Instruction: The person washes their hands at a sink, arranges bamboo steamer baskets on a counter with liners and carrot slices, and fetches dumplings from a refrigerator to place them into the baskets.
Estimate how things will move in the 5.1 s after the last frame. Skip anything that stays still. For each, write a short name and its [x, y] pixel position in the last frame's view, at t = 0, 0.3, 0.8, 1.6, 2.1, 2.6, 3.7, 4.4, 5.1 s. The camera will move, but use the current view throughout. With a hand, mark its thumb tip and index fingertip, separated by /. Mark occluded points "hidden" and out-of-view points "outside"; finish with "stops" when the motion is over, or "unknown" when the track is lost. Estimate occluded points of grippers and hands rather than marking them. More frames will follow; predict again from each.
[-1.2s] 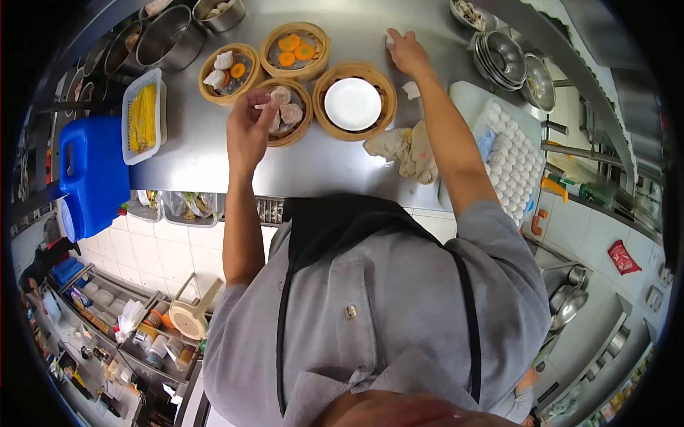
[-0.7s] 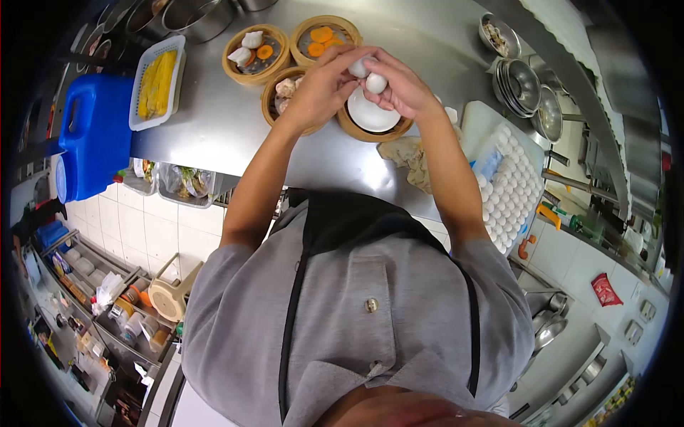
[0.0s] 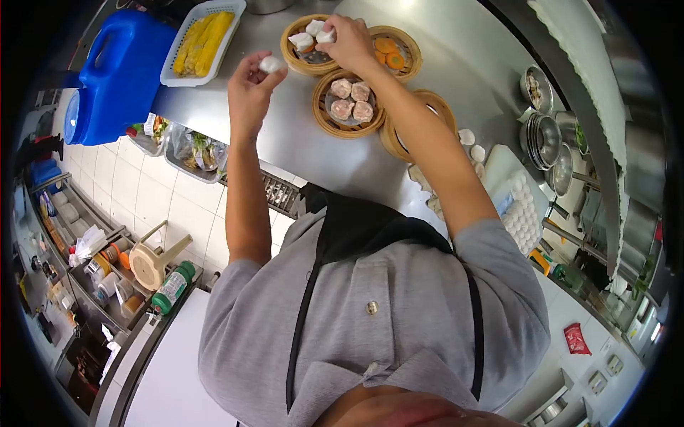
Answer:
white dumpling: [271, 65] [263, 70] [392, 39] stops
white dumpling: [478, 153] [478, 153] [479, 152] [397, 54] [403, 56] stops
white dumpling: [466, 137] [466, 137] [466, 137] [466, 137] [466, 137] [425, 68] [392, 61] stops
blue plastic lid: hidden hidden [478, 207] [478, 207] [478, 207] [478, 207] [478, 207] [539, 351] [506, 240]
left hand: [284, 70]/[273, 54] [279, 74]/[266, 60] [383, 42]/[402, 34] [377, 36]/[396, 31] [375, 18]/[388, 15] [371, 35]/[376, 22] [484, 210]/[487, 198] [498, 275]/[503, 262] [484, 232]/[475, 226]
right hand: [320, 44]/[328, 30] [316, 50]/[328, 41] [474, 155]/[485, 145] [390, 59]/[403, 53] [477, 133]/[474, 117] [423, 82]/[426, 59] [501, 291]/[500, 295] [498, 383]/[501, 379] [503, 287]/[503, 283]

